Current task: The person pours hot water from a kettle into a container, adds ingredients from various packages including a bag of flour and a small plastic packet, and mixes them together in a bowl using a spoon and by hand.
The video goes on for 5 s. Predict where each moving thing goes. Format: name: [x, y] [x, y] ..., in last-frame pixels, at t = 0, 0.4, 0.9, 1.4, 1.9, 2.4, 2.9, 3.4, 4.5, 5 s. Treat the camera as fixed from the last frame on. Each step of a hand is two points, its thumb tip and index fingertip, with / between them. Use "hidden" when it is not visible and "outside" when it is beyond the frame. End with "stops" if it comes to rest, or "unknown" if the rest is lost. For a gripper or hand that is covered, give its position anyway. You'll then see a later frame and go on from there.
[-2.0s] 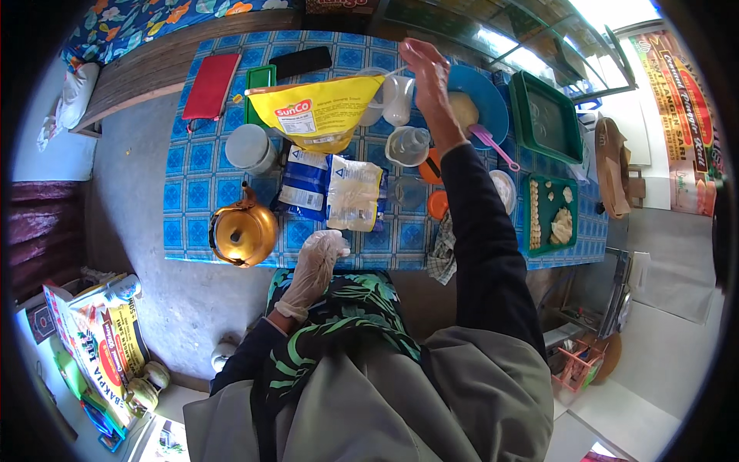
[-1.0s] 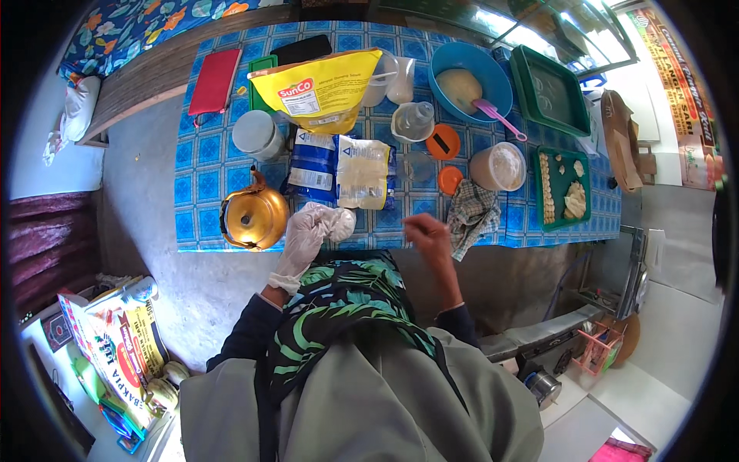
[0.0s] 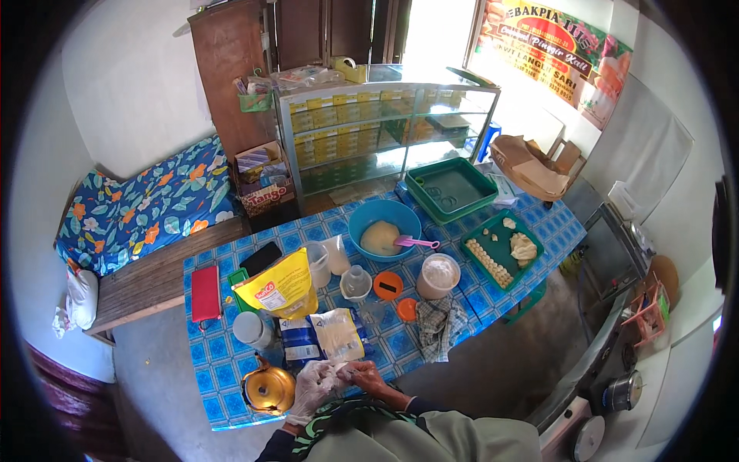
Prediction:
small clear plastic packet of white powder: [341, 372] [340, 375] [344, 374] [342, 377] [337, 375] [335, 373] [338, 377] [346, 377] [335, 378] [324, 380]
left hand: [336, 377]/[332, 368] [339, 382]/[340, 373] [345, 380]/[344, 378] [335, 380]/[331, 380] [331, 370]/[329, 370] [339, 377]/[337, 368] [344, 377]/[339, 370] [344, 374]/[344, 372] [324, 377]/[326, 375] [333, 388]/[337, 383]
right hand: [341, 375]/[338, 373] [343, 374]/[341, 373] [345, 374]/[344, 373] [346, 375]/[343, 371] [348, 387]/[345, 383] [346, 377]/[343, 376] [344, 370]/[341, 365] [354, 367]/[348, 358] [329, 361]/[332, 365] [311, 375]/[309, 370]

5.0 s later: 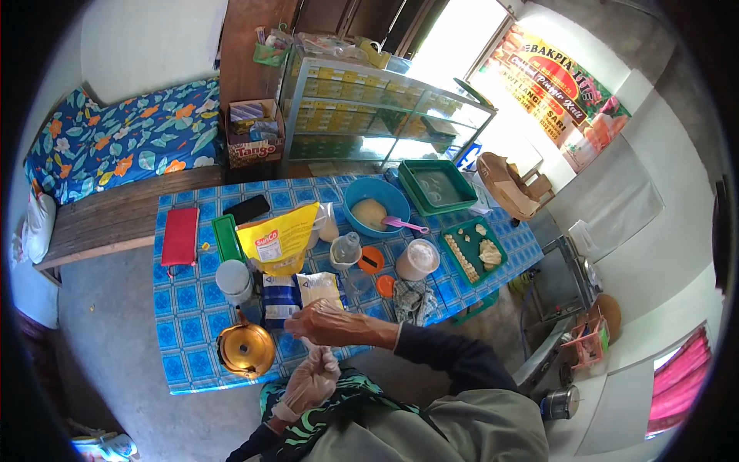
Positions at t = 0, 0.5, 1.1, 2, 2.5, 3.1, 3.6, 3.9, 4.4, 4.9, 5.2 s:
small clear plastic packet of white powder: [312, 342] [281, 322] [357, 292] [305, 347] [309, 343] [310, 340] [315, 341] [315, 343] [314, 343] stops
left hand: [319, 351]/[323, 347] [359, 314]/[362, 298] [356, 309]/[360, 306] [308, 340]/[309, 341] [311, 336]/[309, 329] [308, 330]/[309, 327] [312, 333]/[311, 331] [312, 336]/[311, 330] stops
right hand: [300, 336]/[299, 330] [344, 377]/[343, 365] [368, 283]/[372, 282] [313, 346]/[308, 340] [307, 332]/[308, 334] [315, 333]/[314, 332] [324, 333]/[318, 332] [317, 334]/[317, 330] [313, 332]/[312, 331] [313, 343]/[312, 342] [309, 344]/[308, 342]

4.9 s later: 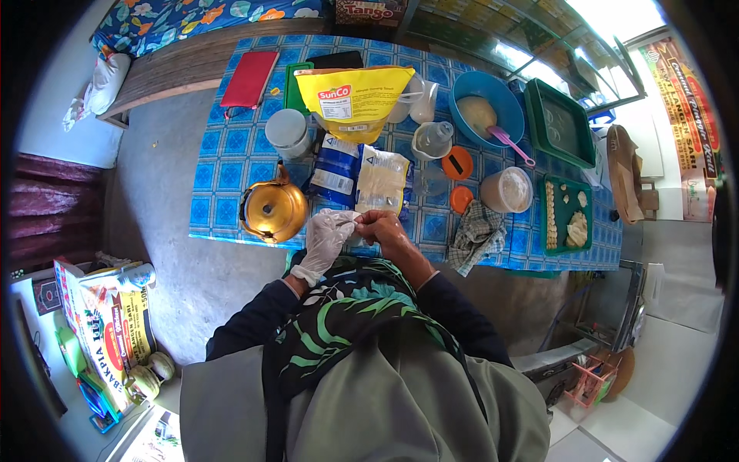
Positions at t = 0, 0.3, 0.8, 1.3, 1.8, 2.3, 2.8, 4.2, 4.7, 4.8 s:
left hand: [355, 227]/[358, 219] [351, 224]/[356, 219] [354, 221]/[358, 214] [355, 214]/[355, 208] [355, 214]/[354, 206] [359, 212]/[358, 180] [357, 214]/[359, 182] [351, 225]/[335, 206] [347, 226]/[343, 214] [347, 226]/[341, 213]

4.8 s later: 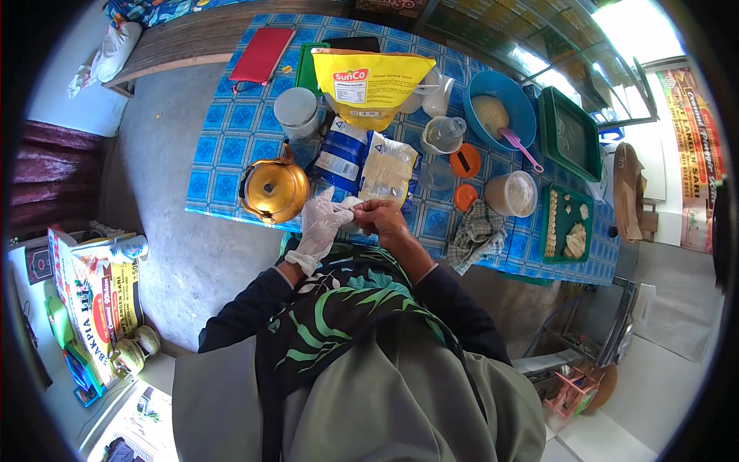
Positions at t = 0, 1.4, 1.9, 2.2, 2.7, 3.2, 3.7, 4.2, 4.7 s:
small clear plastic packet of white powder: [351, 213] [354, 212] [349, 213] [349, 212] [341, 214] [413, 176] [438, 38] [404, 74] [420, 69]
left hand: [348, 213]/[343, 198] [349, 206]/[348, 201] [344, 198]/[340, 205] [340, 197]/[337, 206] [334, 198]/[335, 201] [326, 226]/[332, 213] [296, 243]/[304, 238] [311, 242]/[318, 237] [307, 233]/[315, 232]
right hand: [354, 211]/[354, 212] [364, 201]/[367, 200] [355, 203]/[360, 199] [354, 201]/[357, 192] [348, 223]/[341, 196] [422, 184]/[421, 154] [446, 32]/[452, 31] [411, 68]/[418, 64] [426, 80]/[431, 79]

